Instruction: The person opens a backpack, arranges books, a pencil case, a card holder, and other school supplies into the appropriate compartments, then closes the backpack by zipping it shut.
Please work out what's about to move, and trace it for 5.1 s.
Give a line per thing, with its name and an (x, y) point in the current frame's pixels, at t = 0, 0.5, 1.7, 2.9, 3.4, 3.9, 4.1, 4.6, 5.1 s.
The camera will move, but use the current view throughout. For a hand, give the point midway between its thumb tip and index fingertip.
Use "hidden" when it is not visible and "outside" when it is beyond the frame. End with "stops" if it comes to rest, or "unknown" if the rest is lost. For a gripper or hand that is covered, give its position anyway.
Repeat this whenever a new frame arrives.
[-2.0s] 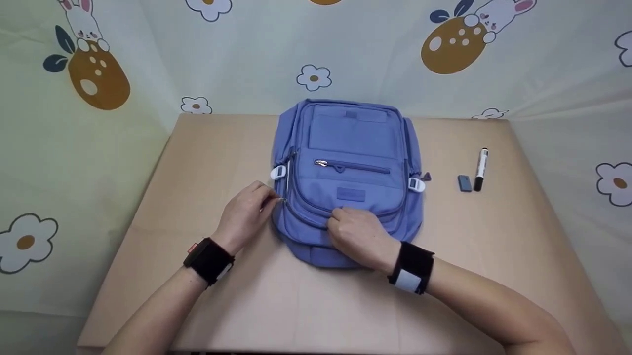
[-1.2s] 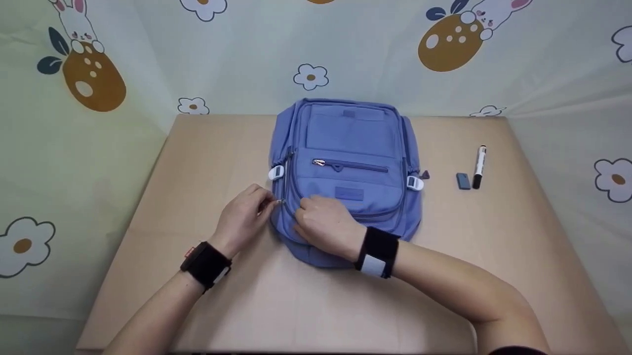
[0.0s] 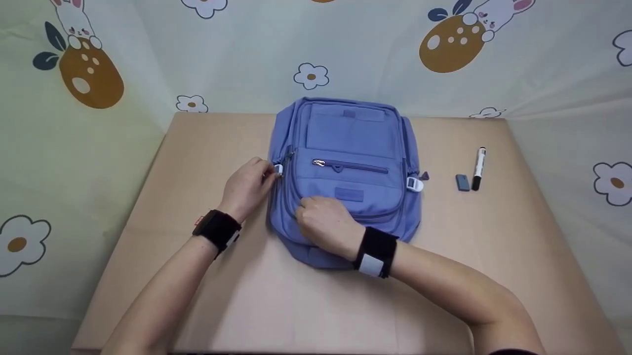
left hand: (272, 177) (272, 177) (278, 150) (285, 153) (286, 153) (284, 155) (284, 156) (283, 168) (282, 181)
right hand: (298, 220) (286, 215) (287, 215) (292, 210) (311, 204) (318, 208) (318, 210) (316, 211) (320, 215)

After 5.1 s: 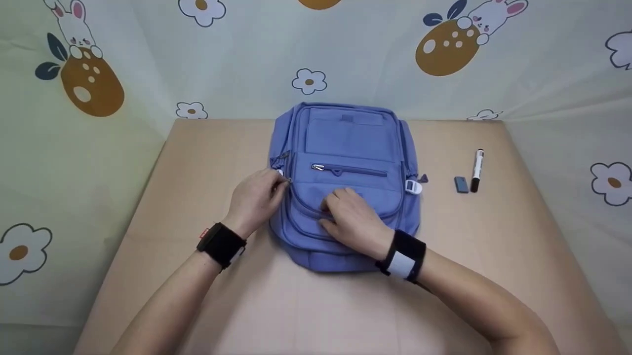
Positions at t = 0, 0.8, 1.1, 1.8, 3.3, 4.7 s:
left hand: (282, 185) (282, 193) (288, 205) (289, 207) (322, 225) (363, 230)
right hand: (319, 219) (342, 221) (342, 221) (364, 224) (377, 220) (394, 211)

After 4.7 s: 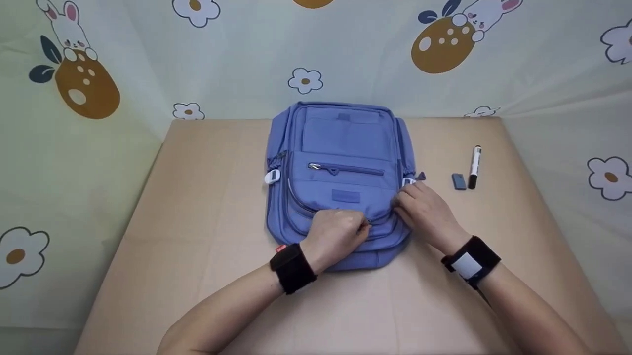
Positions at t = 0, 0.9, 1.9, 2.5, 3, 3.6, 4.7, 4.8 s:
left hand: (360, 228) (313, 212) (311, 213) (312, 214) (331, 217) (348, 215) stops
right hand: (392, 209) (392, 209) (369, 230) (398, 217) (396, 214) (396, 216) (404, 191) (403, 190)

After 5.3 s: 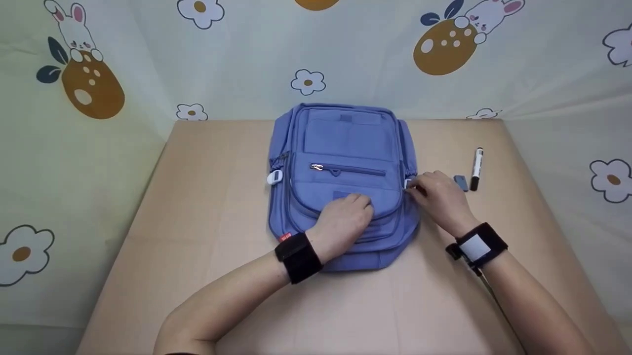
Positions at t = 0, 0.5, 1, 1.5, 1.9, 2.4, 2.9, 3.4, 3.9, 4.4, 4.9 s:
left hand: (359, 218) (358, 218) (356, 220) (324, 213) (311, 210) (309, 207) (310, 195) (319, 166) (317, 151) stops
right hand: (404, 191) (404, 179) (400, 170) (396, 190) (376, 217) (382, 207) (387, 189) (394, 154) (402, 156) (464, 164) (462, 181)

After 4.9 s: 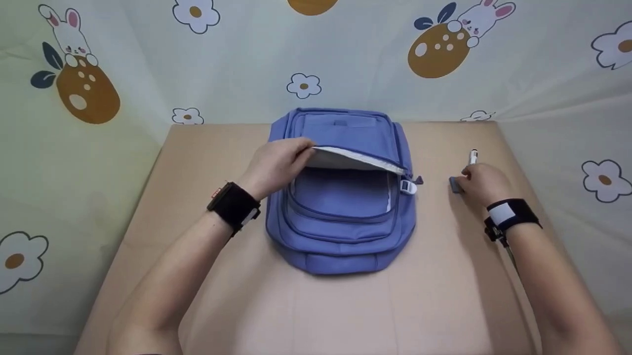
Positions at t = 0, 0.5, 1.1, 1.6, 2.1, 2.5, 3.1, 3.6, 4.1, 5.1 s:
small blue eraser: (455, 184) (448, 182) (416, 177) (343, 191) stops
white marker with black cap: (472, 164) (472, 164) (472, 164) (472, 164) (472, 164) (472, 164) (472, 162) (471, 162) (471, 145) (345, 175)
right hand: (457, 183) (448, 184) (414, 182) (339, 196) (337, 196) (363, 196) (456, 165) (468, 179) (472, 158) (357, 180)

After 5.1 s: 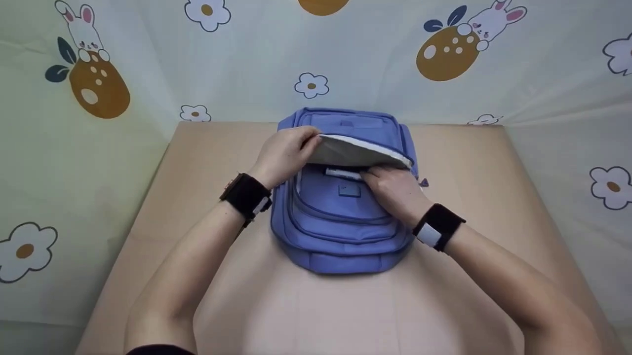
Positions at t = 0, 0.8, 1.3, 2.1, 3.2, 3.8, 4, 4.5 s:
left hand: (319, 141) (318, 148) (315, 178) (313, 213) (354, 221) stops
right hand: (363, 181) (392, 163) (385, 192) (381, 217) (406, 185) (403, 172) (406, 174) (409, 193)

